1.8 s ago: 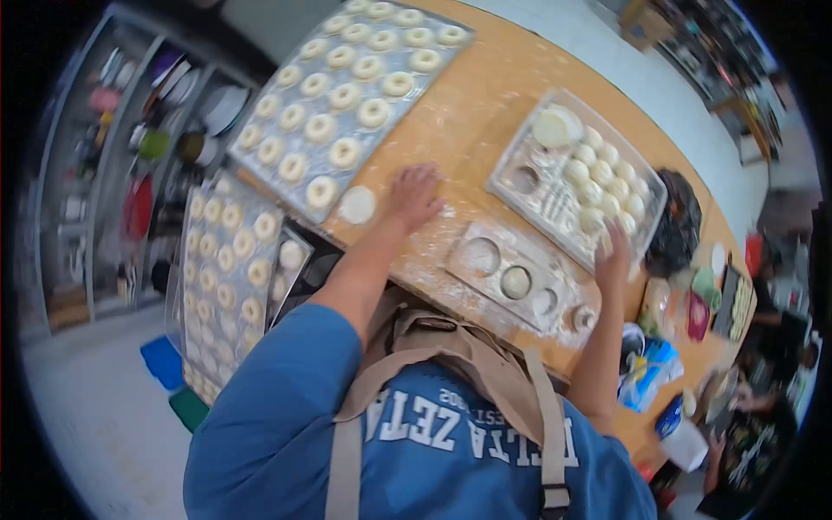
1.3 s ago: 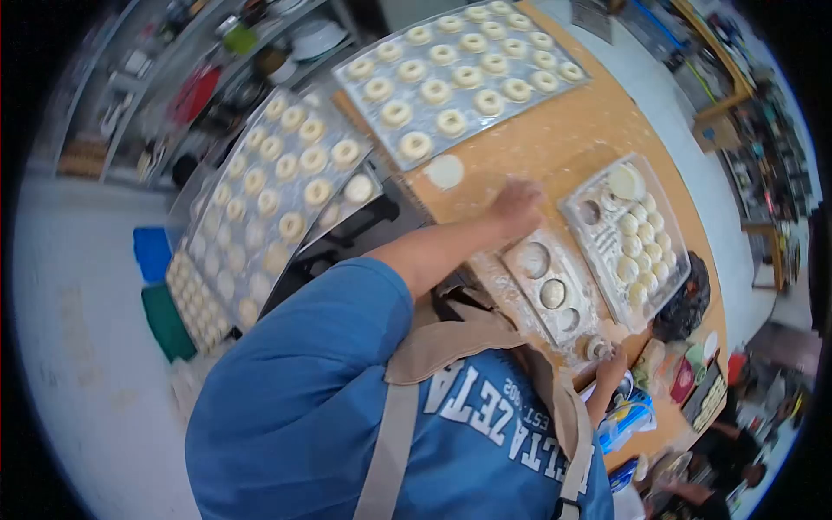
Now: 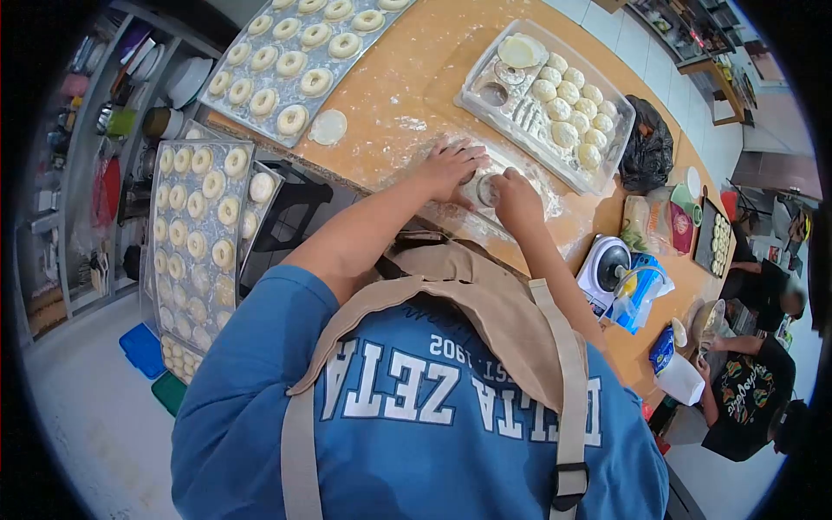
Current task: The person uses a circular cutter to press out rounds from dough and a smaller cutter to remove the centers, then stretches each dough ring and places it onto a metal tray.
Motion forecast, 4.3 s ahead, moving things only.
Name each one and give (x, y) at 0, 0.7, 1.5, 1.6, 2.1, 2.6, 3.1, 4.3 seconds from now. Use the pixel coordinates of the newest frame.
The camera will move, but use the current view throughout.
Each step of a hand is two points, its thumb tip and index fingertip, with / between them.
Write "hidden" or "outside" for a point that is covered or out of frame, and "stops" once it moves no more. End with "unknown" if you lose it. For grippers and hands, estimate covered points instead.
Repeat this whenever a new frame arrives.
round clear dough press with knob: (490, 190) (491, 190) (491, 188) (489, 189) (506, 174) (491, 189) (511, 176) (500, 182)
right hand: (502, 195)/(496, 189) (499, 195)/(495, 190) (500, 196)/(493, 190) (500, 196)/(493, 190) (510, 181)/(508, 171) (502, 197)/(493, 188) (518, 183)/(512, 175) (510, 186)/(503, 181)

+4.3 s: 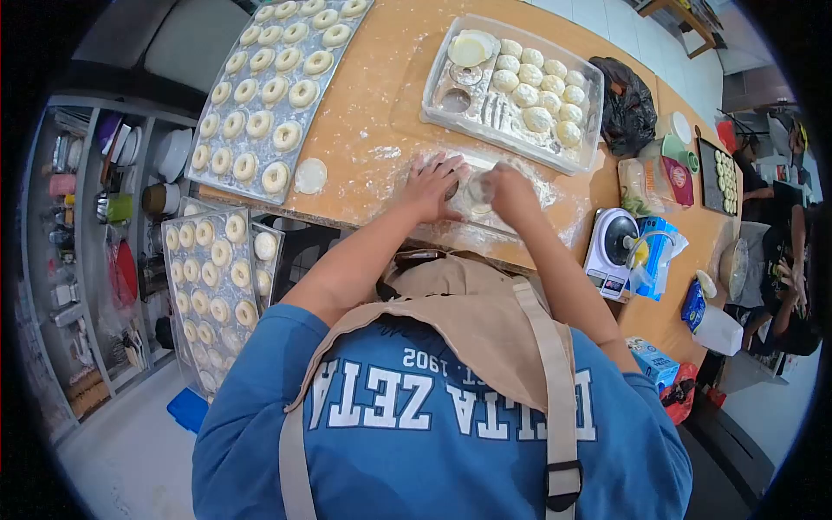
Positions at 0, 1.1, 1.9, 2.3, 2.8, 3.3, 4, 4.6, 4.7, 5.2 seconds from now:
clear three-hole mold plate: (472, 194) (472, 194) (472, 194) (475, 192) (400, 182) (402, 175) hidden hidden hidden hidden
round clear dough press with knob: (482, 187) (556, 206) (562, 214) (562, 214) (562, 214) (562, 214) hidden hidden hidden hidden
piece of doughnut dough: (473, 198) (473, 198) (473, 198) (473, 198) (478, 199) (476, 194) (191, 329) (198, 376) stops
left hand: (461, 219)/(465, 166) (461, 220)/(466, 166) (460, 220)/(466, 167) (453, 222)/(466, 168) (398, 217)/(379, 170) (417, 202)/(383, 150) (200, 327)/(194, 318) (194, 385)/(195, 377) (193, 392)/(193, 377) (189, 391)/(190, 368)
right hand: (493, 190)/(485, 186) (561, 206)/(560, 200) (489, 205)/(481, 185) (538, 168)/(534, 158) (493, 194)/(490, 183) (484, 194)/(487, 179) (197, 326)/(185, 310) (203, 365)/(186, 357) (202, 362)/(182, 355) (204, 364)/(180, 360)

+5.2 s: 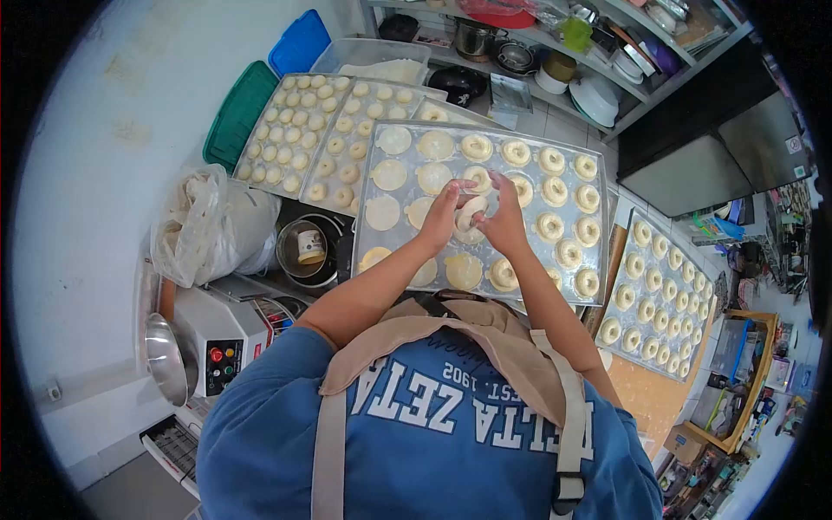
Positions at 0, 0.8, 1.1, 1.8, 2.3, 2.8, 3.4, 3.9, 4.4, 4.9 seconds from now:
piece of doughnut dough: (471, 213) (477, 208) (476, 206) (485, 216) (483, 206) (487, 205) (484, 212) (484, 206) (470, 228) (471, 226)
left hand: (450, 181)/(475, 185) (460, 175)/(474, 186) (456, 172)/(479, 190) (471, 170)/(489, 193) (466, 169)/(488, 190) (466, 168)/(491, 186) (467, 168)/(489, 192) (467, 172)/(489, 188) (455, 196)/(459, 204) (464, 195)/(463, 205)
right hand: (476, 214)/(491, 174) (475, 191)/(473, 190) (487, 177)/(478, 179) (490, 178)/(483, 181) (492, 174)/(487, 181) (501, 175)/(493, 177) (489, 177)/(485, 185) (502, 177)/(492, 179) (478, 210)/(478, 209) (478, 208)/(481, 212)

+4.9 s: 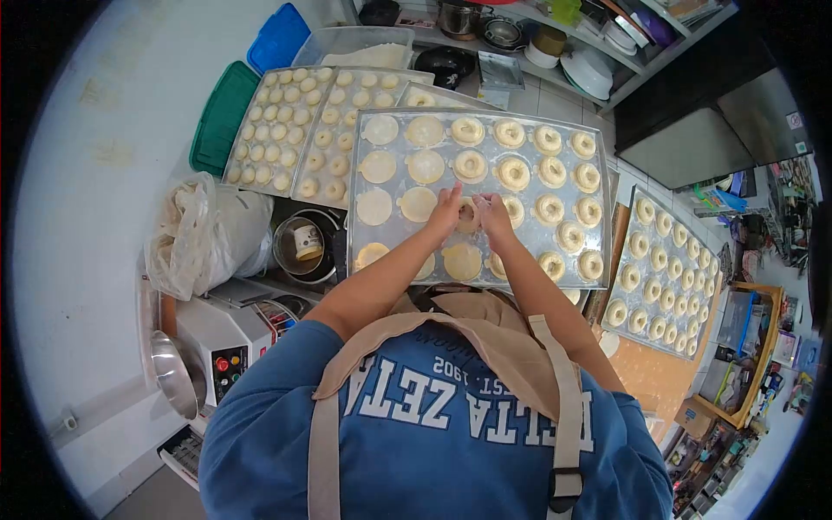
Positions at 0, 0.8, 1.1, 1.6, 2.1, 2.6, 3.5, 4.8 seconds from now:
clear three-hole mold plate: hidden hidden (589, 407) (589, 407) (589, 407) (589, 407) (582, 429) (572, 452)
round clear dough press with knob: hidden hidden hidden (546, 489) (546, 489) (546, 489) (548, 486) (566, 452)
piece of doughnut dough: (467, 214) (469, 213) (503, 229) (503, 229) (503, 229) (503, 229) hidden hidden
piece of doughnut dough: hidden hidden hidden (611, 482) (599, 467) (597, 474) (567, 464) (567, 464)
left hand: (457, 183)/(457, 193) (467, 238)/(470, 202) (474, 250)/(480, 208) (545, 294)/(567, 255) (541, 414)/(570, 391) (553, 419)/(584, 404) (568, 417)/(597, 417) (563, 437)/(582, 446)
right hand: (473, 195)/(477, 199) (501, 213)/(500, 195) (564, 252)/(572, 238) (604, 434)/(614, 435) (598, 462)/(598, 464) (587, 470)/(597, 467) (555, 492)/(562, 491) (567, 466)/(571, 459)

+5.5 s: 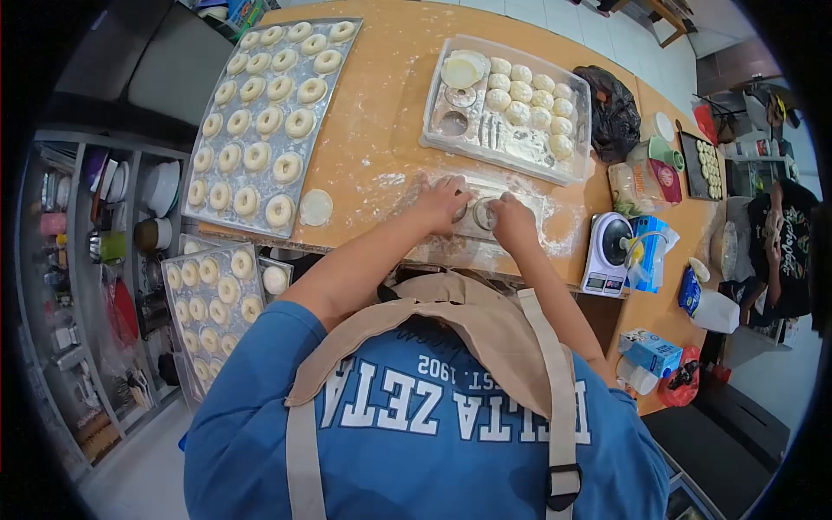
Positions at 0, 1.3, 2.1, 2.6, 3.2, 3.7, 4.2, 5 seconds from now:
round clear dough press with knob: (487, 213) (485, 212) (508, 208) (486, 213) (508, 202) (485, 212) stops
right hand: (502, 219)/(492, 212) (498, 217)/(487, 208) (516, 211)/(507, 202) (496, 215)/(488, 212) (518, 207)/(508, 197) (495, 215)/(488, 212) stops

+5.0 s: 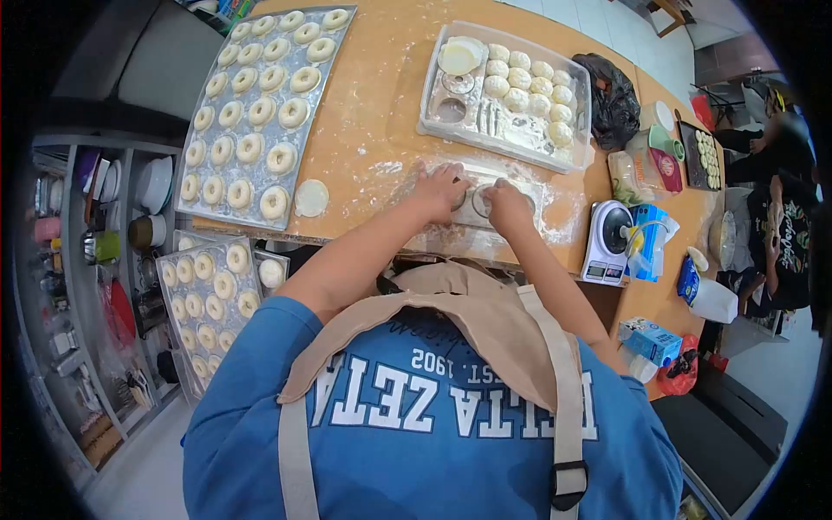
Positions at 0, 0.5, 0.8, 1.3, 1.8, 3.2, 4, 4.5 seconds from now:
round clear dough press with knob: (485, 200) (558, 203) (559, 207) (559, 212) (559, 212) (559, 212) hidden hidden
piece of doughnut dough: (486, 201) (486, 201) (486, 201) (486, 201) (486, 201) (492, 208) (534, 178) (539, 194)
left hand: (447, 225)/(472, 182) (446, 227)/(471, 182) (447, 226)/(472, 182) (448, 228)/(471, 182) (447, 226)/(473, 181) (475, 223)/(463, 175) (527, 184)/(514, 160) (519, 176)/(525, 167)
right hand: (495, 204)/(486, 199) (563, 206)/(563, 198) (541, 202)/(540, 182) (497, 209)/(491, 193) (491, 209)/(490, 195) (491, 215)/(499, 197) (531, 185)/(547, 169) (528, 179)/(552, 144)

